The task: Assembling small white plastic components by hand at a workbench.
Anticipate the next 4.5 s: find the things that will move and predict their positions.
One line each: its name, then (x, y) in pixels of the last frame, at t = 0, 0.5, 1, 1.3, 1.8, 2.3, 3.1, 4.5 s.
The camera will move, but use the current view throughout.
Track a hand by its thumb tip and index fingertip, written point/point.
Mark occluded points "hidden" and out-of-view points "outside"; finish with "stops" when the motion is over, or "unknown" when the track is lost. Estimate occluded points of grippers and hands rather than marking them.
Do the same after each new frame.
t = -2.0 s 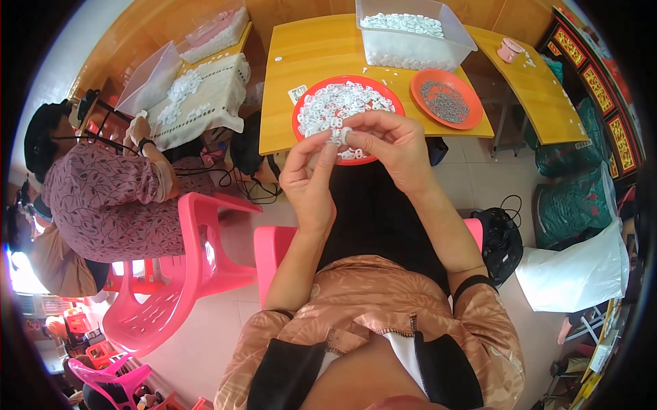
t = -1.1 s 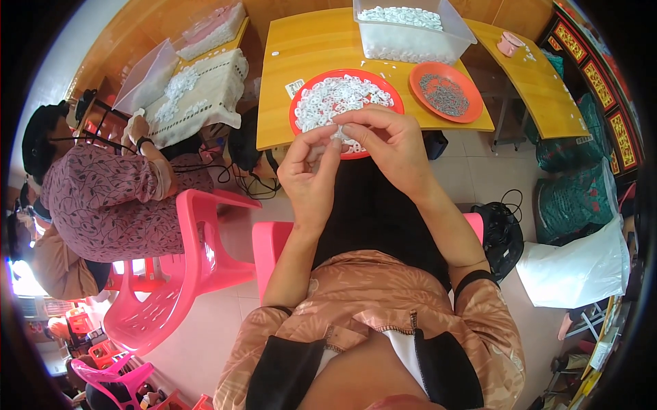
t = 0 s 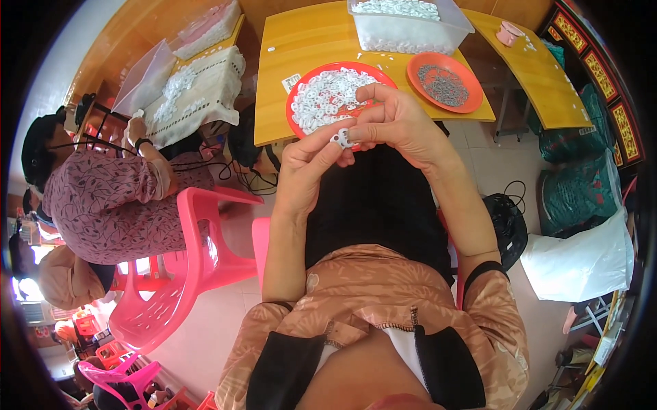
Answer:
small white plastic cord lock: (343, 137) (345, 142) (333, 130) (338, 135) (337, 140) (332, 133) (328, 141) hidden
left hand: (343, 148)/(351, 124) (345, 149)/(351, 127) (335, 138)/(335, 116) (341, 146)/(341, 119) (351, 150)/(346, 127) (332, 139)/(338, 122) (310, 142)/(338, 122) outside/(258, 409)
right hand: (357, 134)/(354, 107) (357, 137)/(361, 108) (350, 131)/(347, 137) (355, 133)/(352, 142) (356, 137)/(349, 146) (348, 133)/(350, 145) (336, 150)/(342, 134) (341, 115)/(342, 127)

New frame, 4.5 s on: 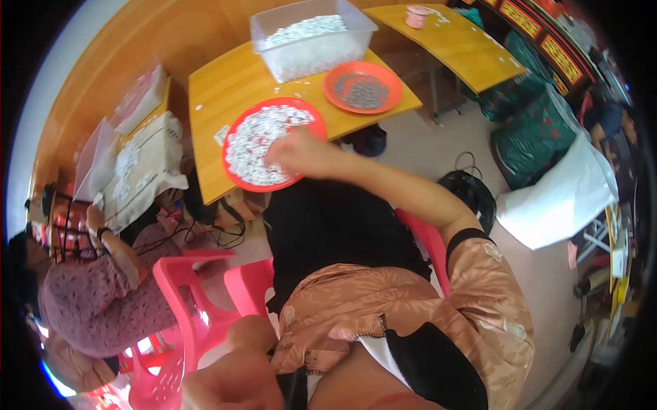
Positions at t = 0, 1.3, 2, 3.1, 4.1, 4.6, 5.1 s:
left hand: outside outside outside/(208, 404) (278, 170)/(272, 172) (290, 137)/(288, 129) (282, 153)/(278, 146) (280, 132)/(278, 126)
right hand: (273, 159)/(278, 169) (303, 213)/(308, 209) (319, 146)/(321, 143) (318, 124)/(317, 120) (301, 132)/(311, 131) (291, 140)/(294, 150) (314, 122)/(316, 128)

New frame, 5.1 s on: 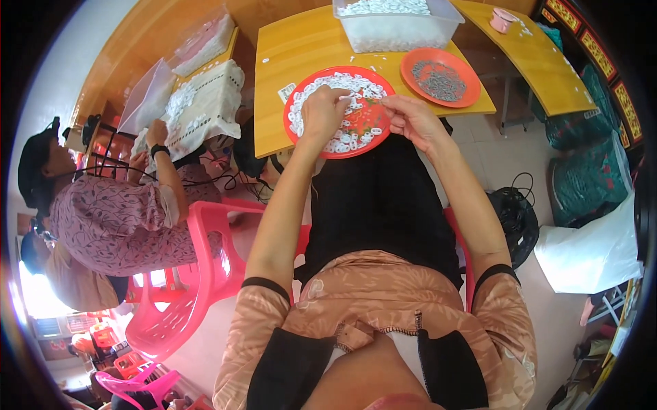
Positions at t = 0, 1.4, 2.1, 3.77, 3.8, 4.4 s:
small white plastic insert: (344, 98) (353, 124) (345, 127) (355, 132) stops
left hand: (349, 102)/(349, 95) (350, 125)/(352, 119) (344, 130)/(340, 114) (353, 133)/(355, 119) (353, 133)/(355, 119) (358, 137)/(360, 125)
right hand: (388, 100)/(389, 107) (365, 127)/(363, 124) (367, 128)/(362, 126) (372, 135)/(367, 132) stops

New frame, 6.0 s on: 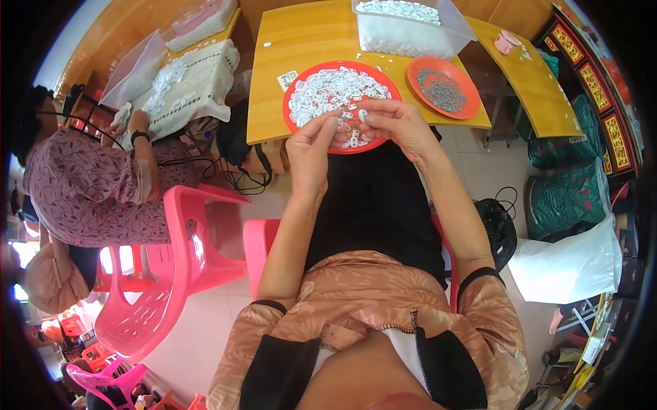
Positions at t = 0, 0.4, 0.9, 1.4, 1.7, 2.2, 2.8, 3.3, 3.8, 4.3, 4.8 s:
small white plastic cord lock: (362, 116) (362, 121) (357, 121) (362, 126) (366, 131) (356, 126) (356, 128) (354, 128) (350, 122) (356, 129) (353, 129)
small white plastic insert: (338, 116) (353, 123) hidden hidden hidden hidden hidden hidden hidden hidden hidden
left hand: (335, 121)/(341, 112) (352, 125)/(356, 115) (353, 127)/(350, 108) (358, 127)/(368, 114) (361, 134)/(375, 120) (353, 130)/(360, 112) (350, 134)/(355, 111) (356, 136)/(358, 117) (345, 125)/(353, 110) (341, 129)/(359, 114) (344, 127)/(361, 116)
right hand: (370, 116)/(362, 107) (374, 122)/(365, 111) (372, 124)/(363, 111) (381, 125)/(387, 119) (382, 129)/(406, 127) (377, 123)/(379, 121) (375, 125)/(368, 141) (373, 129)/(366, 144) (362, 140)/(366, 131) (360, 141)/(372, 129) (354, 143)/(366, 132)

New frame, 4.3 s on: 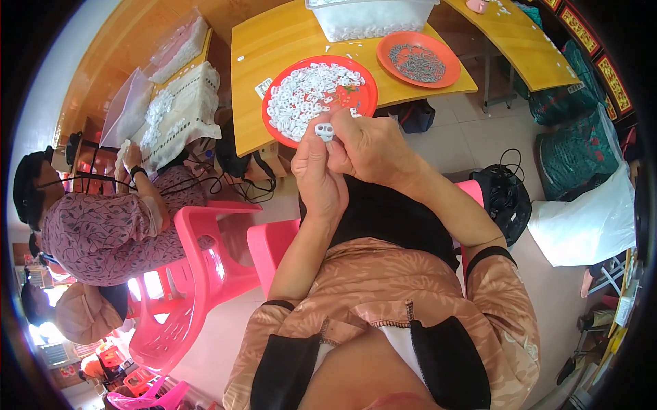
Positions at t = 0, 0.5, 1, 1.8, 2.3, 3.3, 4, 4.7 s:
small white plastic cord lock: (324, 131) (324, 131) (310, 125) (313, 124) (326, 122) hidden hidden hidden
small white plastic insert: hidden hidden hidden hidden hidden hidden (293, 112) (316, 116)
left hand: (309, 135)/(327, 114) (314, 132)/(330, 116) (294, 128)/(313, 108) (306, 127)/(314, 112) (330, 129)/(325, 110) (238, 122)/(244, 114) (287, 116)/(291, 110) (316, 117)/(320, 111)
right hand: (329, 143)/(339, 128) (328, 145)/(337, 131) (333, 126)/(333, 129) (335, 119)/(334, 134) (340, 116)/(341, 134) (348, 94)/(353, 93) (347, 94)/(354, 93) (325, 112)/(336, 121)

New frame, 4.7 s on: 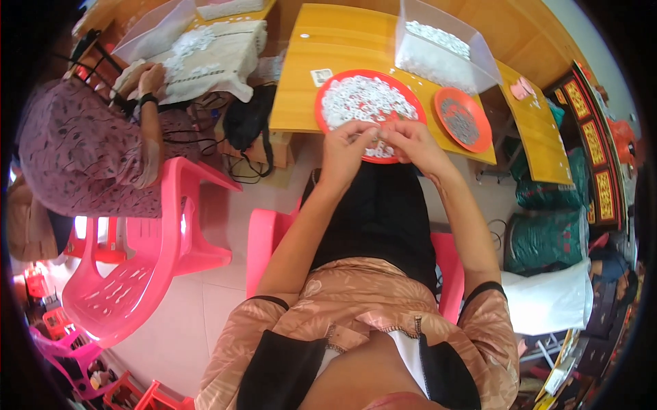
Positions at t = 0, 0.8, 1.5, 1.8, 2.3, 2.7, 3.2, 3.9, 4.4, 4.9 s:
small white plastic insert: (377, 130) (382, 134) (387, 139) (383, 135) (382, 136) (388, 138) (386, 140) (390, 141) (392, 141) hidden
left hand: (377, 131)/(381, 127) (387, 137)/(385, 135) (388, 142)/(387, 138) (380, 139)/(377, 140) (380, 139)/(379, 140) (385, 141)/(382, 141) (382, 138)/(385, 144) (392, 149)/(399, 144) (384, 144)/(386, 140) (389, 139)/(391, 148)
right hand: (388, 132)/(391, 143) (397, 138)/(392, 141) (398, 140)/(391, 144) (393, 139)/(388, 142) (390, 143)/(386, 143) (395, 144)/(390, 151) (395, 149)/(398, 148) (405, 143)/(407, 154) (404, 144)/(407, 159) (404, 148)/(407, 145)

